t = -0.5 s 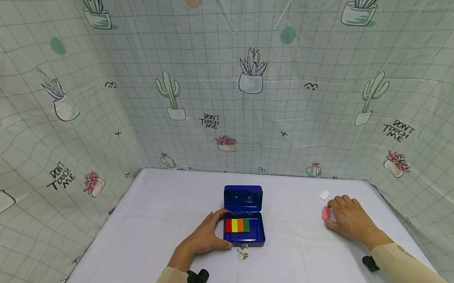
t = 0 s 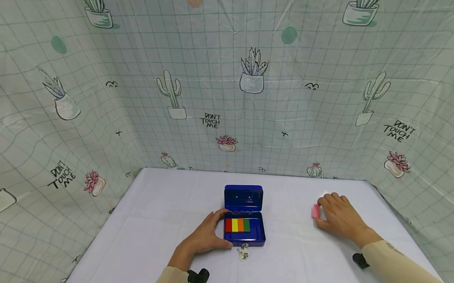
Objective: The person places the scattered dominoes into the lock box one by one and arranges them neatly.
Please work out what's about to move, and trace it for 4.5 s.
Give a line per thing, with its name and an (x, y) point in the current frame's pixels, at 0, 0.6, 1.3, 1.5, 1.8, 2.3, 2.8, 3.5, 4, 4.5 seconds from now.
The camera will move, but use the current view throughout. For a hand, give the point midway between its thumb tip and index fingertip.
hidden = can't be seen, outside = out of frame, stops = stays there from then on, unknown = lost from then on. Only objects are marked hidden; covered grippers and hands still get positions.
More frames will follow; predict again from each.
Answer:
pink domino: (316, 211) (299, 210) (269, 215) (260, 219) (253, 222) (252, 224) stops
right hand: (318, 209) (302, 208) (272, 214) (263, 217) (256, 220) (256, 222) (254, 224) (254, 225) (255, 224) (258, 219)

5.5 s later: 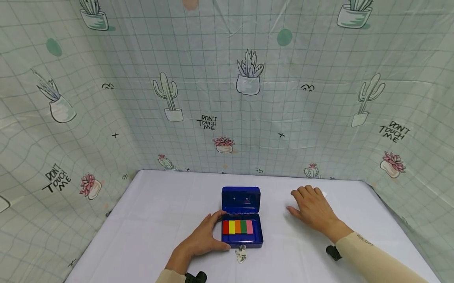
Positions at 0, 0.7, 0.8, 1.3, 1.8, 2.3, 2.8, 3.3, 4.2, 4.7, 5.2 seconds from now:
white domino: (324, 194) (324, 194) (324, 194) (324, 194) (322, 193) (321, 194) (315, 198) (303, 200) (262, 218) (253, 223) (254, 225)
right hand: (292, 199) (321, 192) (322, 191) (325, 193) (324, 196) (324, 196) (318, 198) (305, 198) (265, 215) (256, 223) (256, 222)

